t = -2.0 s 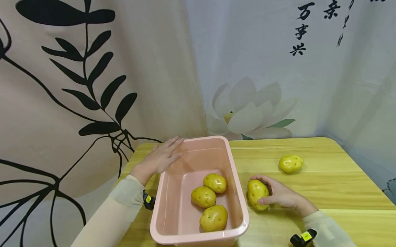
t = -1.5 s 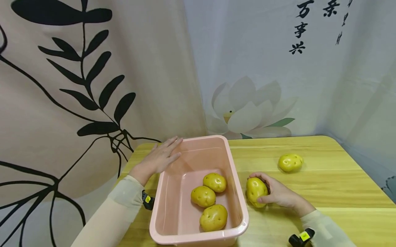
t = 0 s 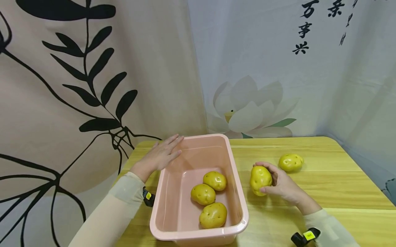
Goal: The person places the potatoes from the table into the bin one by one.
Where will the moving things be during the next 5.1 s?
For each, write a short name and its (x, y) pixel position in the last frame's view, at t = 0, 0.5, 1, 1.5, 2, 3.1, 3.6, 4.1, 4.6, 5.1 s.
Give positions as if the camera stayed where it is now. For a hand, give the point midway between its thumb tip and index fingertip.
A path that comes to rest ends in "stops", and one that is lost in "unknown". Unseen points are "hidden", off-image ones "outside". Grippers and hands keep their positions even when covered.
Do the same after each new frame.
yellow potato: (260, 180) (262, 175) (261, 165) (256, 159) (252, 157) (227, 151) (218, 150) (207, 150) (202, 144) (199, 142)
right hand: (255, 176) (256, 171) (255, 161) (250, 155) (246, 153) (220, 148) (210, 148) (199, 146) (194, 140) (191, 137)

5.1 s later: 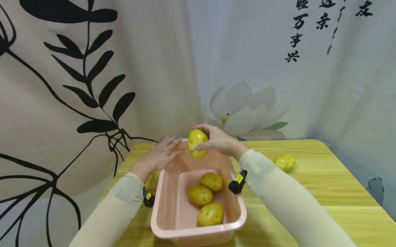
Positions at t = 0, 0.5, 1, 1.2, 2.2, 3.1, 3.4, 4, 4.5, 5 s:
yellow potato: (198, 143) (195, 151) (195, 158) (196, 165) (201, 178) (209, 185) (213, 200) stops
right hand: (190, 139) (187, 146) (186, 155) (187, 163) (193, 178) (190, 180) (187, 177) (186, 173) (189, 167) (188, 157)

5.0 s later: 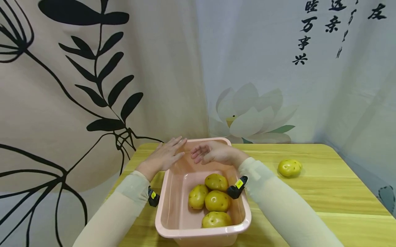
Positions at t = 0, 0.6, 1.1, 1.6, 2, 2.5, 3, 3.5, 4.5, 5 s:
right hand: (193, 158) (203, 149) (218, 156) (240, 165) (259, 169) (281, 169) (293, 168) (294, 167) (290, 163) (286, 162)

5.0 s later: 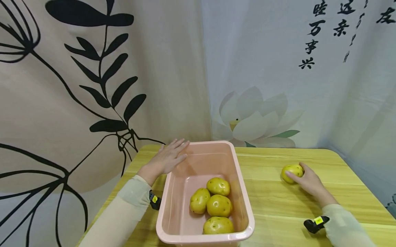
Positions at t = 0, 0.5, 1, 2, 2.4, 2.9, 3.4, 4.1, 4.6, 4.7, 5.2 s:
yellow potato: (292, 173) (288, 174) (282, 177) (274, 180) (273, 180) (272, 178) (270, 174) (270, 166) (263, 159) (260, 157) (251, 153)
right hand: (290, 167) (284, 168) (276, 171) (266, 174) (264, 176) (263, 174) (262, 170) (261, 162) (256, 155) (254, 153) (246, 148)

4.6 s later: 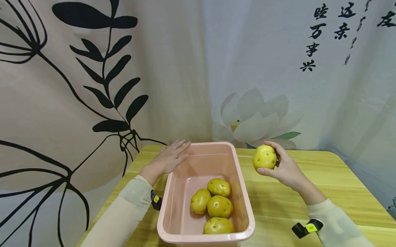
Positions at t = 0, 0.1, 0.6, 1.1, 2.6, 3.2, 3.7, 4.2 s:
yellow potato: (265, 158) (263, 157) (255, 152) (246, 147) (212, 138) (207, 149) (206, 156) (205, 165)
right hand: (257, 155) (256, 154) (247, 149) (238, 144) (204, 134) (199, 145) (198, 152) (196, 164)

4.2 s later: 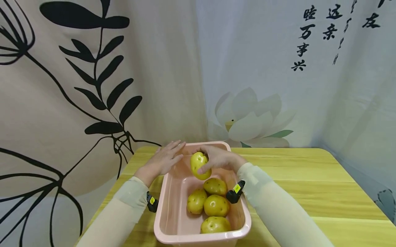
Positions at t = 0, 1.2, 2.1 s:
yellow potato: (200, 165) (209, 189) (209, 189)
right hand: (191, 164) (192, 175) (191, 167)

